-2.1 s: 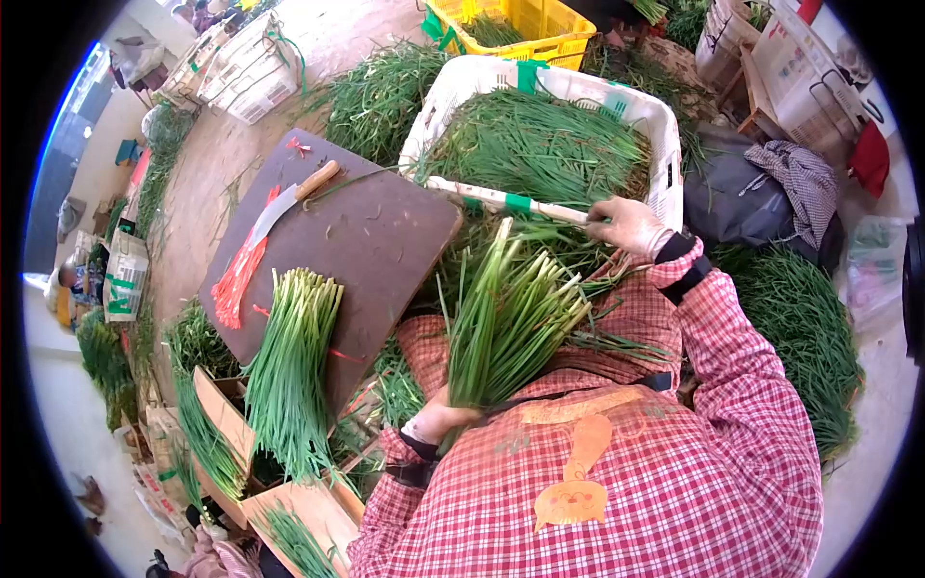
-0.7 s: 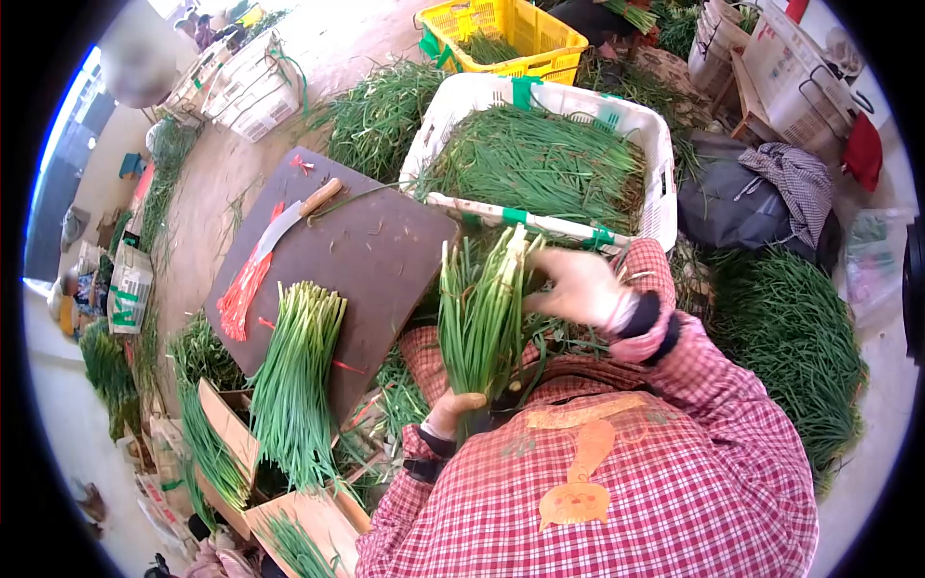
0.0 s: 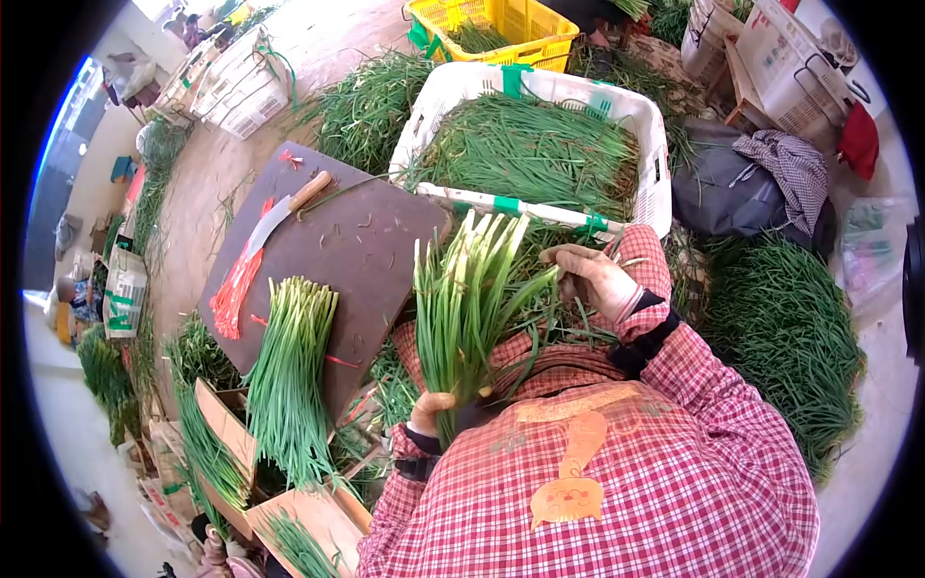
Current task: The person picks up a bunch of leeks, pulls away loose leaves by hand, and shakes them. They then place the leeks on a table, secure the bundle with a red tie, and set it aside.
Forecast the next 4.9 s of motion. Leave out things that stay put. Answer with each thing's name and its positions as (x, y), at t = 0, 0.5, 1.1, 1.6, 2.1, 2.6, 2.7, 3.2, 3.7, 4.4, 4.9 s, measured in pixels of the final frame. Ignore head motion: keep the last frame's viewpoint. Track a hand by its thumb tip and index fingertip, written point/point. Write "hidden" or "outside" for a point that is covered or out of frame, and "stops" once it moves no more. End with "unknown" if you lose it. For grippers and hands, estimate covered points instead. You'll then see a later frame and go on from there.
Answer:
bunch of green leeks: (462, 315) (436, 318) (424, 315) (430, 309) (437, 308) (425, 312) (415, 317) (438, 320) (440, 321) (430, 313) (411, 313)
left hand: (448, 403)/(465, 353) (429, 400)/(445, 360) (436, 386)/(450, 339) (432, 391)/(457, 359) (436, 390)/(454, 357) (433, 387)/(446, 341) (426, 394)/(440, 349) (450, 392)/(467, 357) (454, 387)/(468, 354) (460, 376)/(468, 344) (441, 373)/(448, 351)
right hand: (565, 254)/(546, 262) (707, 134)/(687, 144) (533, 225)/(527, 230) (514, 244)/(511, 240) (511, 260)/(506, 261) (603, 152)/(597, 160) (680, 106)/(665, 113) (474, 262)/(477, 262) (492, 249)/(484, 253) (490, 298)/(492, 297) (556, 168)/(549, 169)

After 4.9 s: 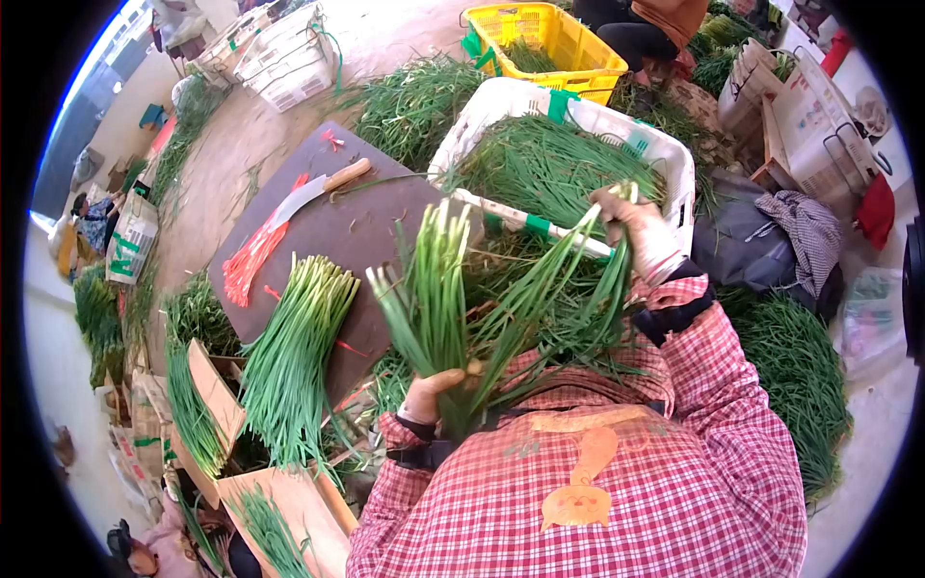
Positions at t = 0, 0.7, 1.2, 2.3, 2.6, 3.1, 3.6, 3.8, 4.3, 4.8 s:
bunch of green leeks: (441, 311) (409, 311) (457, 215) (485, 227) (474, 234) (453, 234) (450, 251) (461, 256) (470, 256) (482, 258)
left hand: (458, 375)/(467, 355) (435, 366)/(437, 342) (509, 270)/(509, 238) (525, 278)/(523, 264) (518, 289)/(522, 268) (487, 273)/(489, 263) (456, 301)/(476, 282) (472, 307)/(493, 289) (476, 310)/(494, 297) (497, 317)/(504, 289)
right hand: (603, 198)/(595, 198) (728, 137)/(713, 136) (561, 205)/(558, 204) (591, 227)/(574, 235) (608, 239)/(587, 245) (621, 163)/(621, 159) (665, 133)/(650, 154) (588, 202)/(584, 216) (575, 270)/(566, 267) (564, 218)/(569, 218)

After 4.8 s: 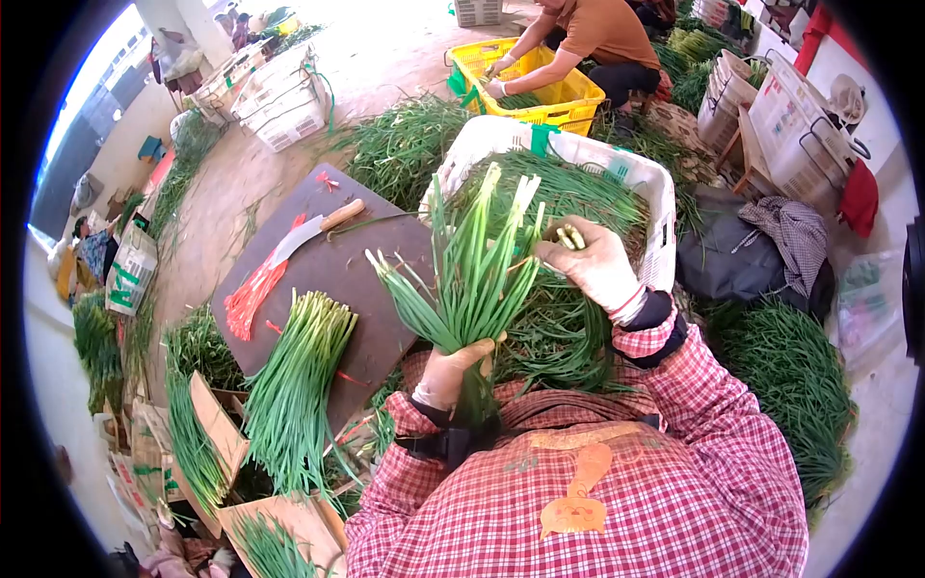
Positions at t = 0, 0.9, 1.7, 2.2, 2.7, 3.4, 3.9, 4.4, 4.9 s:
bunch of green leeks: (471, 289) (437, 305) (449, 307) (416, 309) (454, 313) (407, 307) (471, 252) (439, 271) (415, 320)
left hand: (488, 344)/(494, 317) (451, 345)/(454, 328) (462, 360)/(470, 337) (443, 357)/(445, 345) (473, 368)/(476, 353) (428, 351)/(440, 343) (500, 304)/(502, 271) (463, 314)/(460, 304) (436, 369)/(443, 354)
right hand: (544, 247)/(549, 247) (567, 244)/(553, 249) (528, 245)/(518, 253) (662, 191)/(651, 205) (523, 234)/(516, 239) (633, 178)/(622, 187) (560, 217)/(550, 226) (595, 193)/(586, 207) (661, 174)/(650, 189)

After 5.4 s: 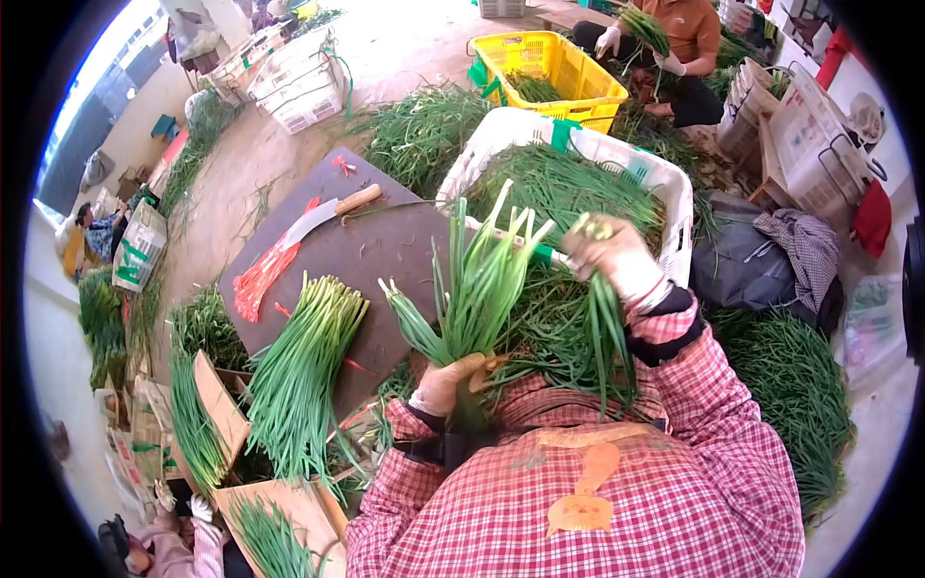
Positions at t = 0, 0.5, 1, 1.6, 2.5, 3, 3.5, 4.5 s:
bunch of green leeks: (474, 303) (495, 311) (582, 307) (612, 297) (602, 296) (567, 311) (569, 300) (491, 360)
left hand: (480, 355)/(488, 351) (476, 356)/(491, 335) (440, 330)/(457, 323) (446, 343)/(456, 325) (444, 339)/(447, 320) (485, 356)/(497, 335) (492, 359)/(502, 335) (455, 308)/(449, 275)
right hand: (577, 241)/(572, 236) (552, 247)/(542, 247) (649, 201)/(634, 205) (619, 202)/(605, 208) (668, 185)/(658, 192) (556, 230)/(550, 232) (617, 197)/(602, 201) (459, 352)/(474, 333)

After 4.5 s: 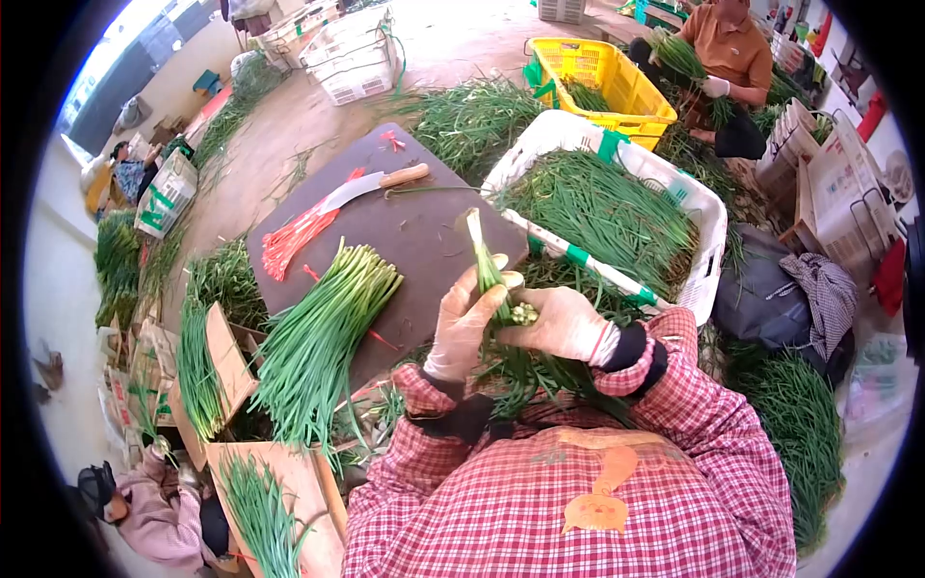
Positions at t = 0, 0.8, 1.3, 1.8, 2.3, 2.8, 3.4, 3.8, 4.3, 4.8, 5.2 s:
bunch of green leeks: (528, 347) (579, 323) (623, 272) (630, 281) (709, 299) (688, 318) (661, 301) (670, 307) (649, 300) (686, 172) (630, 183)
left hand: (501, 291)/(498, 258) (541, 292)/(558, 276) (498, 233)/(507, 218) (582, 272)/(589, 272) (607, 265)/(619, 247) (683, 294)/(679, 280) (578, 258)/(581, 253) (647, 293)/(648, 272) (589, 263)/(590, 252) (481, 352)/(478, 348) (589, 210)/(465, 87)
right hand: (499, 334)/(514, 319) (559, 262)/(547, 251) (645, 164)/(638, 165) (690, 162)/(666, 157) (829, 218)/(802, 217) (776, 207)/(751, 209) (733, 198)/(713, 201) (732, 204)/(707, 207) (719, 196)/(693, 198) (733, 62)/(722, 57) (592, 68)/(599, 47)

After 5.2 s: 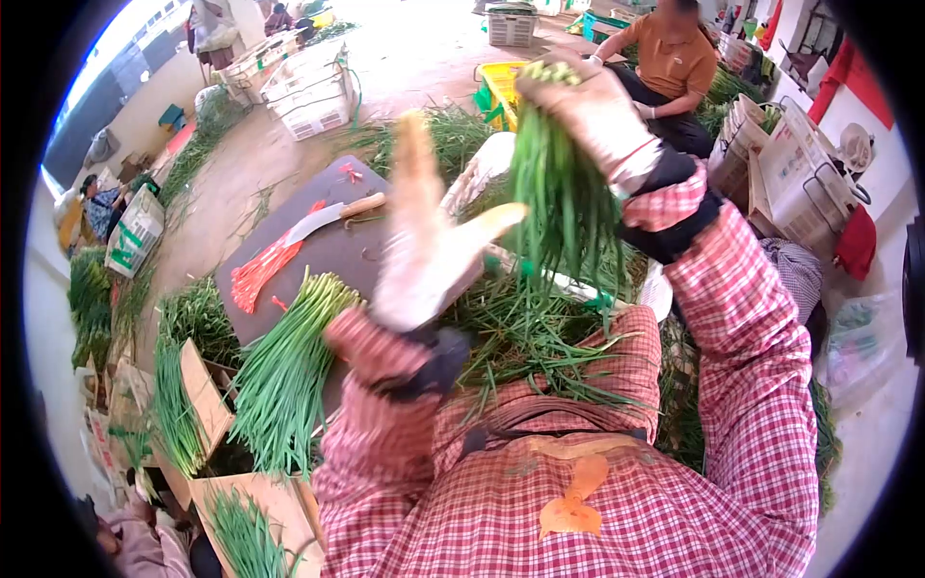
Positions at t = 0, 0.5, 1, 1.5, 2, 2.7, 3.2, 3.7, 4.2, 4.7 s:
bunch of green leeks: (561, 188) (444, 212) (450, 248) (450, 255) (489, 249) (463, 249) (466, 260) (449, 256) (483, 257) (454, 294)
left hand: (522, 215)/(405, 116) (410, 214)/(423, 187) (356, 229)/(366, 211) (323, 243)/(333, 240) (362, 226)/(370, 223) (332, 237)/(341, 235) (332, 231)/(351, 225) (319, 240)/(337, 231) (328, 232)/(365, 209) (332, 241)/(358, 228)
right hand: (516, 87)/(525, 68) (315, 315)/(300, 250) (381, 494)/(343, 468) (622, 361)/(611, 358) (536, 281)/(540, 264) (566, 368)/(565, 366) (609, 250)/(626, 224) (670, 273)/(649, 273) (587, 267)/(593, 253) (655, 317)/(657, 301)

